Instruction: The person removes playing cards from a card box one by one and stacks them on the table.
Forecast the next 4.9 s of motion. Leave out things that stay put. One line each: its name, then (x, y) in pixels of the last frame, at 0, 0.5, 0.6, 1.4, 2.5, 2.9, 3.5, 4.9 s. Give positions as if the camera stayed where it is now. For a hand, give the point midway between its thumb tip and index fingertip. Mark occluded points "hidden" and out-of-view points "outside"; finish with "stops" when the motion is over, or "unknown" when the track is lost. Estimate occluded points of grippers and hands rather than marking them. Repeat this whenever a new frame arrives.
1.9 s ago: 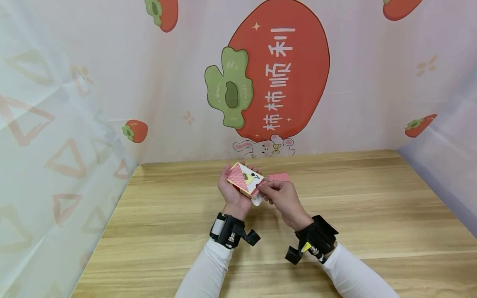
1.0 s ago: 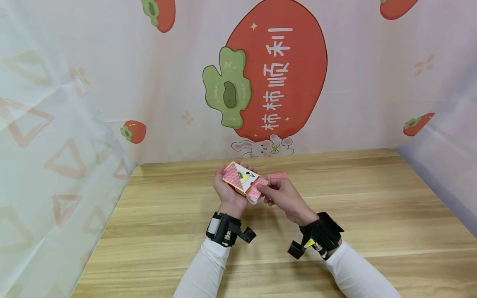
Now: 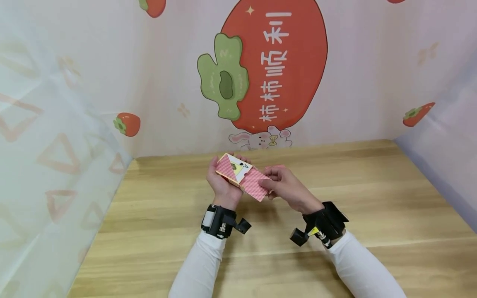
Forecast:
playing card box: (233, 170) (233, 168) (232, 168) (220, 166) (221, 165) (221, 166) (221, 166) (226, 166)
red-backed playing card: (255, 184) (255, 181) (256, 182) (268, 165) (276, 171) (276, 173) (276, 174) (273, 169)
left hand: (221, 153) (221, 152) (221, 152) (205, 151) (205, 151) (205, 151) (206, 151) (211, 151)
right hand: (254, 181) (256, 180) (256, 180) (276, 170) (279, 177) (280, 179) (282, 181) (274, 173)

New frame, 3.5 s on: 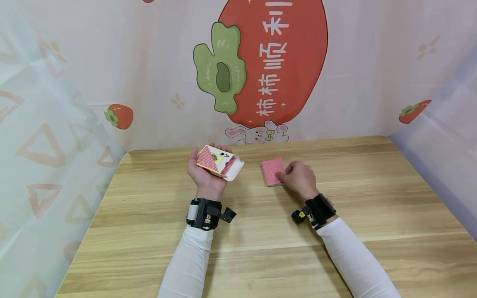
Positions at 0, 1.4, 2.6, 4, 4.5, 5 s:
playing card box: (217, 161) (222, 162) (233, 166) (241, 168) (237, 167) (235, 166)
left hand: (201, 145) (207, 147) (221, 149) (227, 151) (223, 151) (220, 150)
right hand: (278, 177) (271, 169) (245, 179) (252, 179) stops

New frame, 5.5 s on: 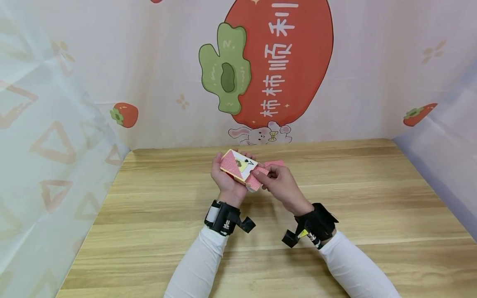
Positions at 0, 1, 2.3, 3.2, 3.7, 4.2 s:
playing card box: (238, 166) (225, 162) (221, 161) stops
red-backed playing card: (256, 178) (256, 178) (284, 155) (277, 169) stops
left hand: (225, 150) (210, 147) (204, 146) stops
right hand: (252, 175) (260, 177) (285, 155) (279, 169) stops

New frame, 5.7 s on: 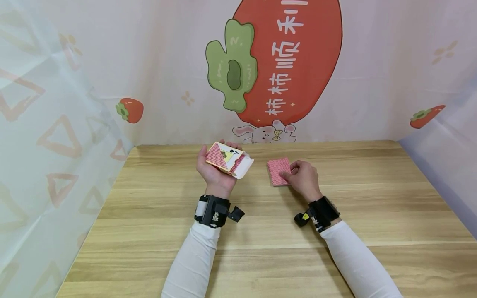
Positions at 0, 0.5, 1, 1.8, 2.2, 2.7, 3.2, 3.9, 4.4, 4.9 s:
playing card box: (227, 159) (227, 159) (228, 159) (227, 159) (226, 159) (228, 160) (235, 161) (242, 161) (249, 161) (251, 162)
left hand: (211, 142) (211, 142) (211, 142) (211, 142) (211, 143) (213, 143) (220, 143) (228, 142) (239, 141) (242, 141)
right hand: (283, 173) (283, 173) (283, 173) (283, 173) (283, 173) (281, 168) (265, 165) (254, 175) stops

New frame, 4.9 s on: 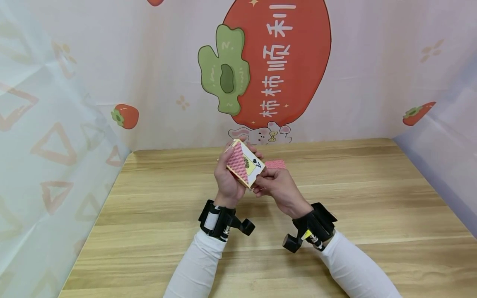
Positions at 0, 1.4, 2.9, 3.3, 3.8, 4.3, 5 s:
playing card box: (244, 163) (228, 158) (220, 159) stops
red-backed playing card: hidden (253, 178) (280, 153) (281, 152) (279, 159) (278, 167) (276, 170)
left hand: (235, 143) (215, 139) (204, 142) (205, 142) stops
right hand: (250, 178) (251, 181) (277, 159) (280, 155) (279, 162) (279, 169) (277, 173)

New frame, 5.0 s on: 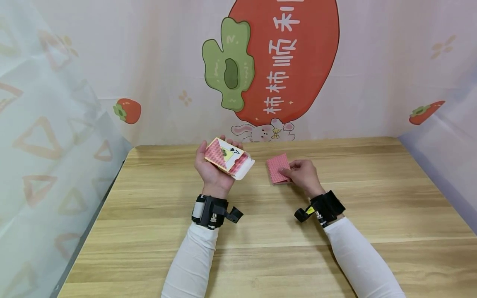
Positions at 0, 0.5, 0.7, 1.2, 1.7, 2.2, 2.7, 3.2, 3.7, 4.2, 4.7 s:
right hand: (280, 171) (281, 173) (281, 174) (282, 175) (283, 174) (284, 174) (282, 173) (281, 172) (281, 170) (271, 163) (258, 167)

